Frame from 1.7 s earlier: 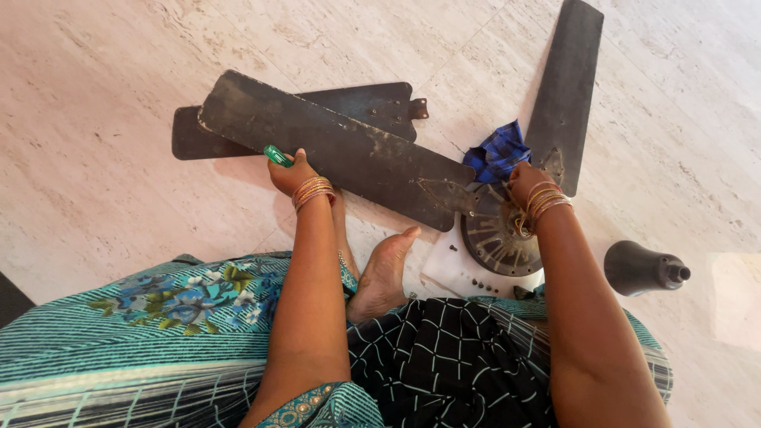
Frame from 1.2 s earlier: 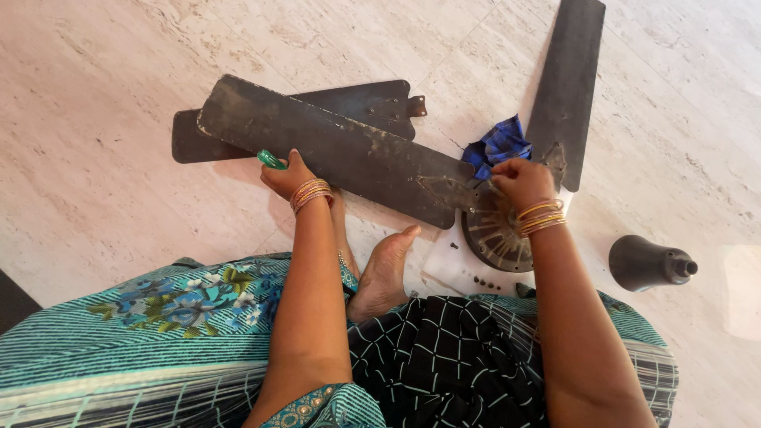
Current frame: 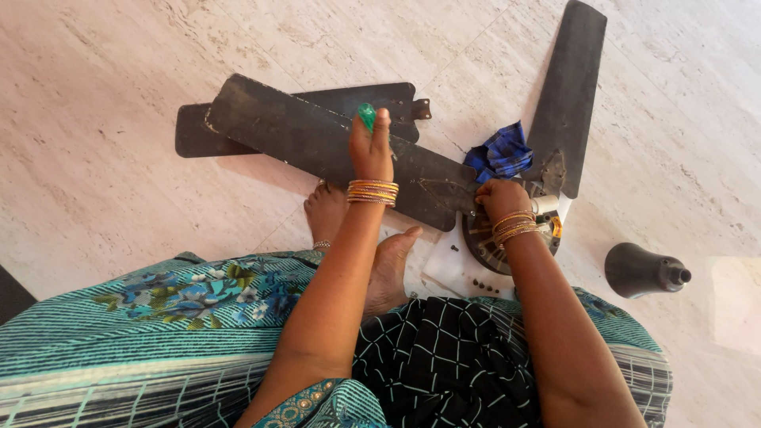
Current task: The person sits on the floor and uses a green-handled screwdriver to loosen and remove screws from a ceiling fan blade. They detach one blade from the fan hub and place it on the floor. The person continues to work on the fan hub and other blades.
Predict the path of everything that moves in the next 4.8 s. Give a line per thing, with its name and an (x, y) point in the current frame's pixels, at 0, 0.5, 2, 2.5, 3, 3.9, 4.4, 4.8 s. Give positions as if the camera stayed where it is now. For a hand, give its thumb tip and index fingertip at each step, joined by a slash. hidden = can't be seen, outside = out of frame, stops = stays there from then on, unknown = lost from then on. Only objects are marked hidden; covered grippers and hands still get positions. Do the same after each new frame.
green-handled screwdriver: (367, 118) (421, 135) (528, 179) (518, 188) (512, 191) (512, 187) (530, 184) (527, 190)
left hand: (382, 112)/(384, 119) (438, 140)/(434, 137) (475, 204)/(476, 196) (473, 204)/(475, 200) (473, 204)/(474, 201) (482, 205)/(486, 184) (457, 204)/(462, 206) (467, 196)/(469, 189)
right hand: (479, 198)/(480, 194) (483, 202)/(479, 191) (507, 185)/(518, 174) (498, 192)/(508, 184) (491, 193)/(503, 187) (494, 190)/(510, 190) (507, 185)/(524, 184) (514, 190)/(520, 185)

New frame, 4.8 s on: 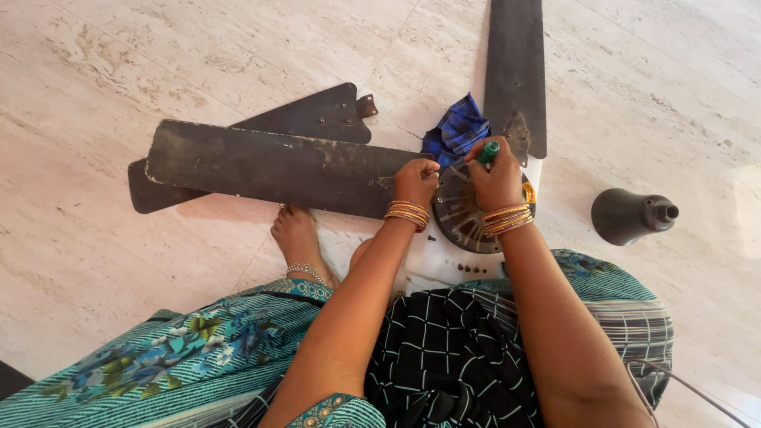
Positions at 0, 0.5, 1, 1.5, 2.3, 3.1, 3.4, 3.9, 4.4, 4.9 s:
green-handled screwdriver: (485, 155) (451, 168) (459, 160) (456, 160) (458, 159) (455, 160) (454, 161) (447, 170) (438, 169) (440, 169)
dark fan blade with chipped edges: (288, 169) (287, 169) (286, 168) (288, 173) (287, 178) (289, 191) (289, 193) (289, 190) (285, 185) (285, 184)
left hand: (435, 172)/(435, 164) (442, 169)/(430, 158) (436, 219)/(436, 178) (431, 216)/(430, 180) (439, 239)/(433, 174) (436, 230)/(430, 180) (436, 229)/(428, 180) (437, 229)/(431, 177) (437, 225)/(431, 170) (437, 220)/(431, 170)
right hand: (472, 158)/(477, 151) (449, 177)/(451, 167) (453, 166)/(461, 161) (451, 166)/(459, 164) (451, 165)/(461, 162) (451, 166)/(460, 163) (448, 168)/(456, 164) (445, 175)/(451, 171) (445, 177)/(442, 173) (443, 179)/(444, 173)

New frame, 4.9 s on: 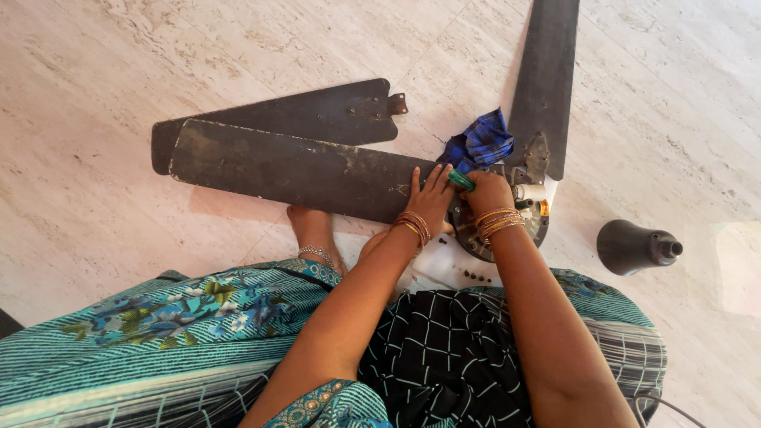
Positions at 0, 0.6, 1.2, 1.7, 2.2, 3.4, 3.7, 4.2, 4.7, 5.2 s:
green-handled screwdriver: (461, 181) (460, 181) (524, 162) (533, 168) (513, 179) (487, 181) stops
left hand: (451, 229)/(453, 180) (449, 197)/(456, 188) (447, 193)/(449, 187) (447, 205)/(449, 202) stops
right hand: (463, 190)/(465, 185) (465, 191)/(466, 184) (504, 157)/(509, 162) (510, 159)/(513, 168) (489, 187)/(495, 182) (469, 194)/(477, 184) (469, 194)/(477, 183) (464, 194)/(473, 183) (465, 194)/(475, 183) (469, 190)/(477, 183)

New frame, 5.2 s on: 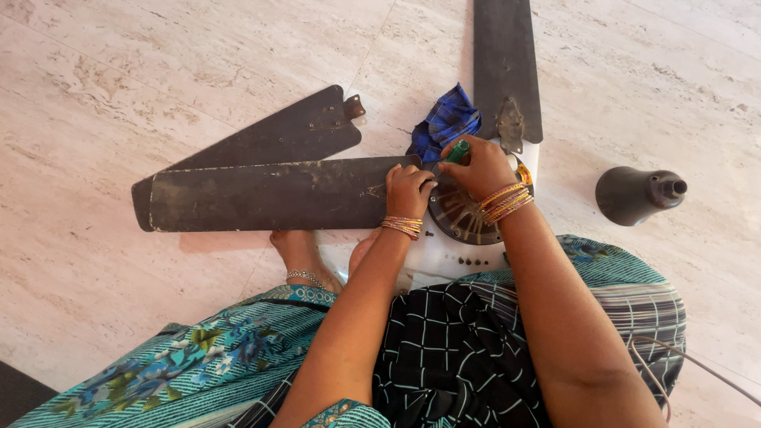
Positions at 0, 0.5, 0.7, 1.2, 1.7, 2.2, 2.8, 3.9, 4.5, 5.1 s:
green-handled screwdriver: (455, 153) (454, 150) (453, 152) (453, 154) (452, 155) (453, 155) (444, 156) (445, 163) (438, 164) (438, 159)
right hand: (441, 167)/(448, 158) (439, 167)/(450, 148) (438, 167)/(450, 148) (439, 167)/(453, 152) (438, 169)/(453, 150) (439, 167)/(454, 149) (432, 165)/(440, 148) (442, 155)/(435, 131) (435, 160)/(428, 137) (429, 163)/(438, 145)

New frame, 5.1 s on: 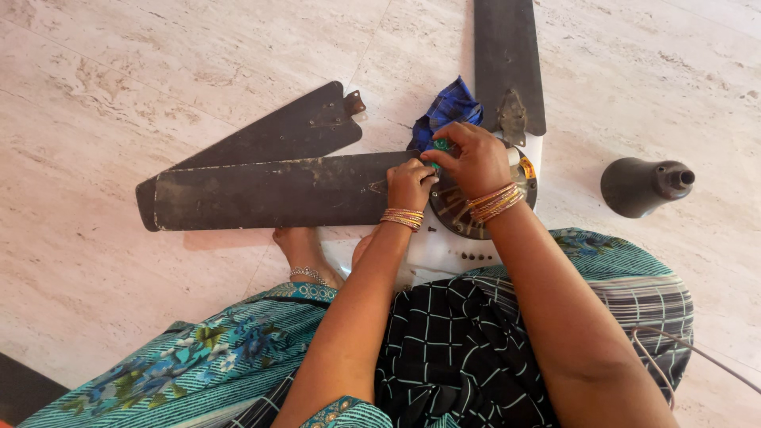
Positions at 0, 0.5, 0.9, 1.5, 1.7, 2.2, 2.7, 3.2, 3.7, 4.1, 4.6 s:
left hand: (437, 179)/(434, 173) (437, 180)/(434, 172) (437, 180)/(434, 173) (436, 179)/(434, 173) (437, 180)/(435, 174) (437, 181)/(435, 174) (439, 183)/(435, 171) (446, 162)/(439, 153) stops
right hand: (429, 156)/(438, 138) (434, 153)/(438, 134) (435, 151)/(429, 129) (428, 158)/(427, 138) (430, 150)/(424, 131) (430, 153)/(433, 139) (433, 154)/(448, 141) (431, 156)/(441, 139) (435, 160)/(439, 140) (432, 159)/(448, 135) (436, 159)/(445, 137)

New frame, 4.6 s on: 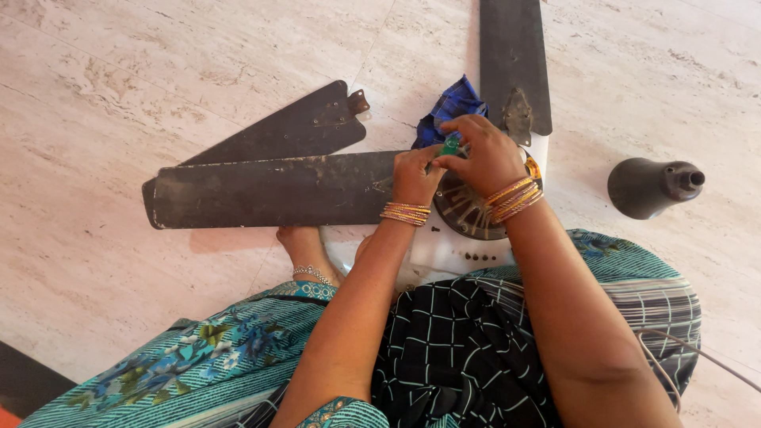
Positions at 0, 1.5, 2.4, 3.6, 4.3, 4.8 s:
right hand: (438, 158)/(447, 136) (444, 153)/(453, 138) (440, 153)/(457, 137) (450, 155)/(446, 140) (457, 162)/(464, 142) (456, 161)/(452, 131)

